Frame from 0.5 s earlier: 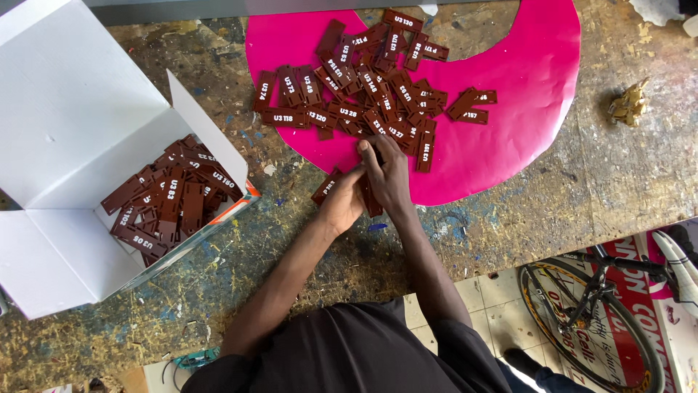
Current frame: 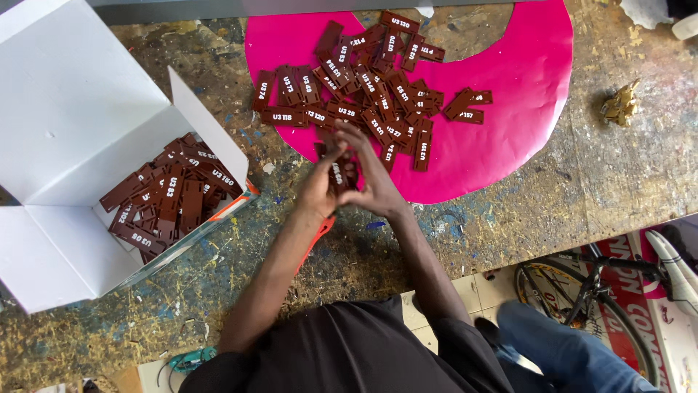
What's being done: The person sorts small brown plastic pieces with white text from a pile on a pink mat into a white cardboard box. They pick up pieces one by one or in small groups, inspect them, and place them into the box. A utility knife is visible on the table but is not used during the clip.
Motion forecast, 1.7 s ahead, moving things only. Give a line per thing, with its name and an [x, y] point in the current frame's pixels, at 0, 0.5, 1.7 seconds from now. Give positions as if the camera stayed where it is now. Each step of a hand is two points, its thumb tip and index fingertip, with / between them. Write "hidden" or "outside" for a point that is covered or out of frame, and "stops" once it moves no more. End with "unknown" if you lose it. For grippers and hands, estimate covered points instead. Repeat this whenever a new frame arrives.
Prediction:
bunch of brown plastic tags: [340, 171] [323, 206] [191, 176]
left hand: [350, 141]/[352, 149] [353, 196]/[353, 191] [230, 191]/[200, 167]
right hand: [337, 212]/[336, 136] [333, 255]/[321, 179] [216, 194]/[169, 166]

